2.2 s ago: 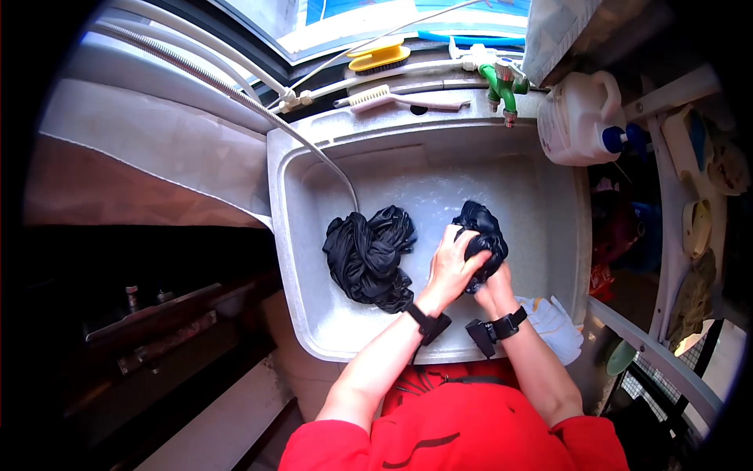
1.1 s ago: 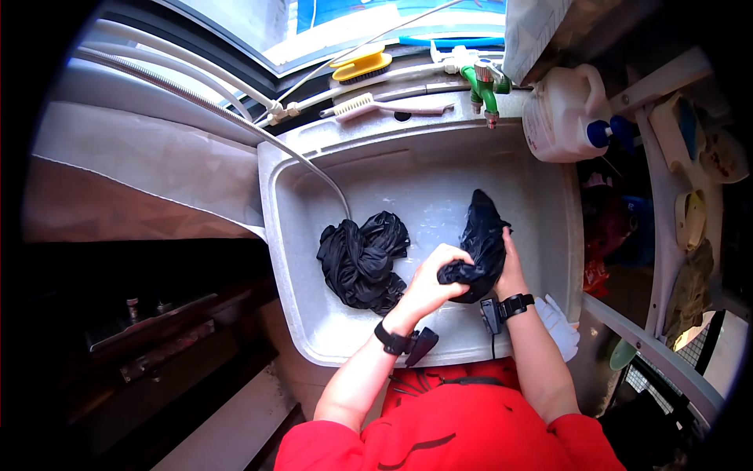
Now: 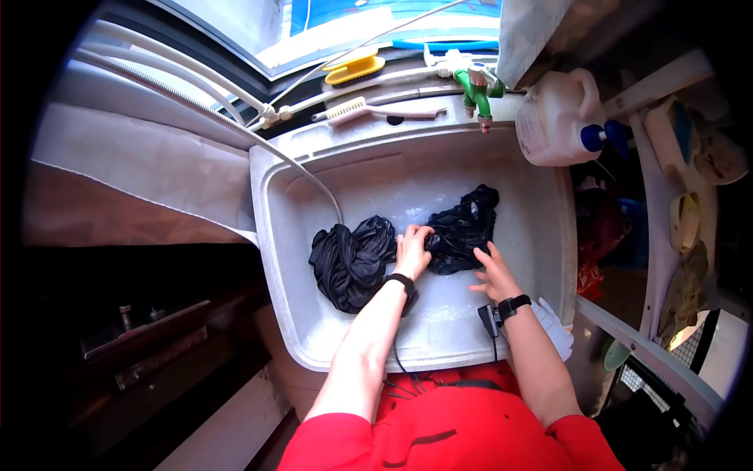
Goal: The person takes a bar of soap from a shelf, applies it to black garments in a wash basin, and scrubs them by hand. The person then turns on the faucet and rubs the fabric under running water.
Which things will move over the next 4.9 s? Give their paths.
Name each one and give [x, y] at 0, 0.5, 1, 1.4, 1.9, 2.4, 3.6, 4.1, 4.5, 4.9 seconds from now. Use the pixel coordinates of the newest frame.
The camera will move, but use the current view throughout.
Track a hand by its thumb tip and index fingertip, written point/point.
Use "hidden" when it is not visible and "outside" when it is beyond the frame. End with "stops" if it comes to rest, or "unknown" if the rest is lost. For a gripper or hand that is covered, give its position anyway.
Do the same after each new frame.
wet black garment: [462, 231] [475, 241] [471, 246] [462, 235] [487, 234] [477, 228] [467, 231] [457, 229] [467, 222] [482, 195]
left hand: [425, 251]/[437, 234] [474, 286]/[474, 267] [447, 258]/[448, 246] [417, 232]/[412, 222] [449, 241]/[442, 220] [470, 244]/[470, 224] [437, 234]/[439, 219] [450, 274]/[441, 244] [442, 188]/[447, 193] [460, 117]/[446, 116]
right hand: [475, 246]/[489, 240] [481, 237]/[469, 232] [490, 257]/[481, 230] [492, 244]/[503, 216] [472, 237]/[449, 255] [478, 226]/[463, 222] [465, 248]/[466, 222] [457, 212]/[445, 220] [482, 219]/[468, 204] [513, 170]/[494, 161]

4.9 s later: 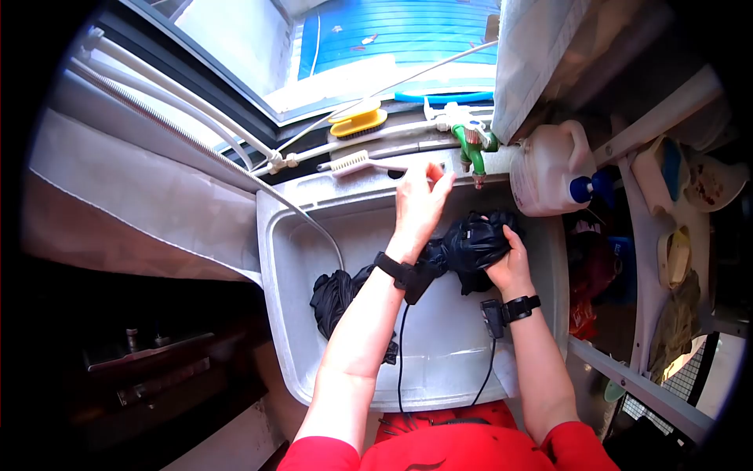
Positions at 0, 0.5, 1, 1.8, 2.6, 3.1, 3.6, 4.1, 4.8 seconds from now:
wet black garment: [476, 246] [481, 234] [470, 248] [465, 244] [456, 252] [467, 241] [466, 236] [471, 238] [456, 236]
red faucet lever handle: [474, 137] [496, 133] [492, 128] stops
left hand: [455, 175]/[442, 174] [506, 142]/[507, 125] [447, 226]/[454, 225] [487, 235]/[476, 226] [437, 222]/[441, 208] [447, 207]/[454, 210] [452, 229]/[443, 190] [489, 235]/[485, 227] [493, 233]/[499, 209]
right hand: [506, 222]/[488, 213] [500, 201]/[485, 194] [503, 225]/[484, 218] [490, 215]/[475, 213] [484, 224]/[456, 226] [478, 243]/[472, 225] [471, 255]/[480, 210] [504, 206]/[490, 209] [494, 210]/[482, 200]

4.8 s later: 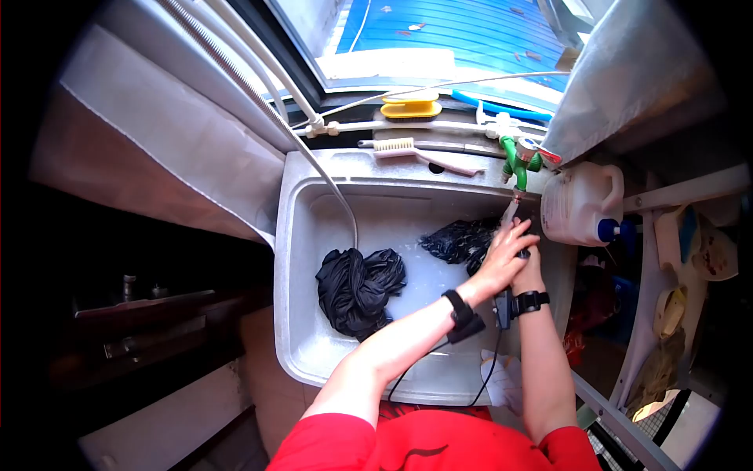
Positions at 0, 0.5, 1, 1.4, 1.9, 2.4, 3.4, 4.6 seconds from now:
wet black garment: [480, 241] [476, 242] [485, 246] [485, 243] [492, 250] [491, 254] [503, 247] [501, 245]
left hand: [517, 248]/[528, 227] [493, 217]/[495, 195] [502, 228]/[497, 201] [479, 218]/[482, 216] [479, 219]/[478, 218] [487, 240]/[474, 217] [489, 230]/[486, 216] [502, 250]/[498, 231]
right hand: [520, 226]/[510, 214] [504, 226]/[495, 215] [525, 223]/[504, 211] [517, 248]/[480, 246] [502, 256]/[494, 233] [521, 238]/[495, 234] [510, 245]/[510, 228] [507, 239]/[506, 223]

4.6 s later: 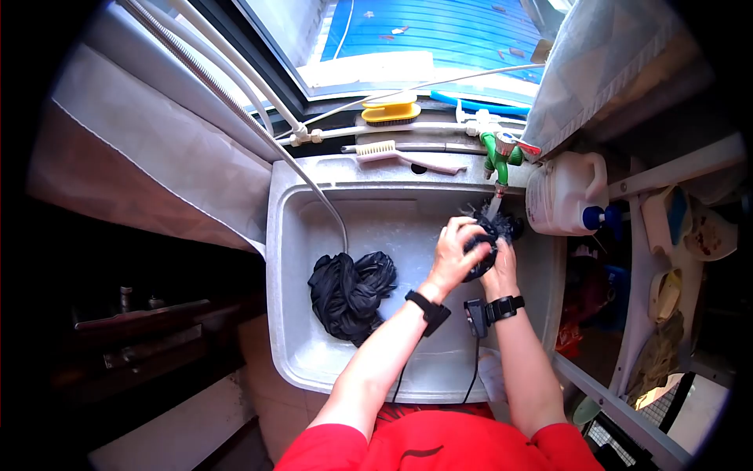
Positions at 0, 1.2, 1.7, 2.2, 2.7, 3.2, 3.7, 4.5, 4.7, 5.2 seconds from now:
wet black garment: [487, 240] [483, 258] [488, 253] [486, 240] [474, 239] [481, 240] [496, 239] [481, 237] stops
left hand: [487, 246]/[482, 226] [478, 208]/[479, 212] [492, 229]/[492, 215] [445, 222]/[459, 240] [475, 259]/[467, 234] [469, 221]/[464, 221] [499, 260]/[492, 239] [433, 205]/[457, 209] [469, 232]/[466, 224] [472, 200]/[463, 202]
right hand: [493, 234]/[491, 219] [496, 239]/[488, 227] [502, 221]/[495, 216] [512, 227]/[504, 219] [510, 220]/[485, 223] [495, 241]/[485, 227] [496, 228]/[491, 222] [524, 232]/[507, 217] [520, 228]/[500, 219] [493, 227]/[481, 220]

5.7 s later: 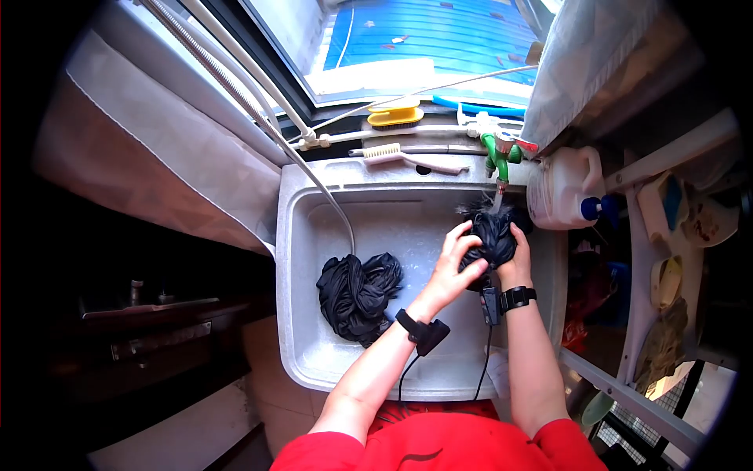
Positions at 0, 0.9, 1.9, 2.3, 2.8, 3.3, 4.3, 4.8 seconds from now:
wet black garment: [491, 241] [484, 249] [498, 234] [484, 235] [484, 233] [483, 236] [488, 241] [503, 232]
left hand: [485, 260]/[480, 235] [473, 188]/[490, 203] [507, 246]/[495, 218] [440, 195]/[471, 205] [484, 225]/[480, 203] [476, 197]/[474, 197] [462, 203]/[476, 208] [511, 247]/[505, 218]
right hand: [515, 219]/[499, 212] [491, 237]/[482, 229] [509, 210]/[497, 207] [521, 214]/[504, 208] [521, 215]/[489, 214] [506, 219]/[495, 219] [522, 220]/[501, 214] [516, 216]/[499, 212]

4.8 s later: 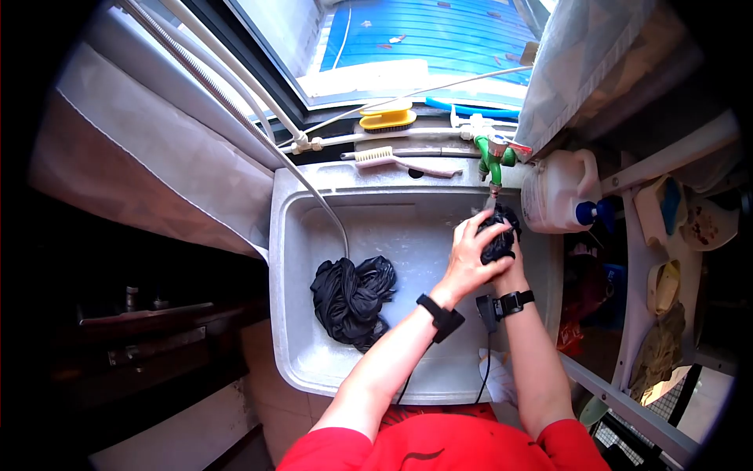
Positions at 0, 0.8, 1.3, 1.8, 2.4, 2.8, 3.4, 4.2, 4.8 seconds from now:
wet black garment: [497, 237] [485, 240] [476, 233] [480, 232] [474, 243] [488, 243] [486, 233] [485, 244] [480, 235]
left hand: [503, 252]/[498, 223] [431, 221]/[451, 221] [454, 211]/[455, 197] [470, 203]/[470, 205] [443, 204]/[464, 209] [504, 253]/[489, 231] [472, 206]/[473, 201] [487, 218]/[478, 213] [488, 236]/[476, 206]
right hand: [510, 220]/[492, 216] [538, 222]/[522, 209] [520, 221]/[495, 214] [500, 222]/[487, 214] [509, 214]/[483, 216] [504, 209]/[482, 213] [506, 216]/[500, 205] [501, 219]/[495, 215] [491, 206]/[482, 206]

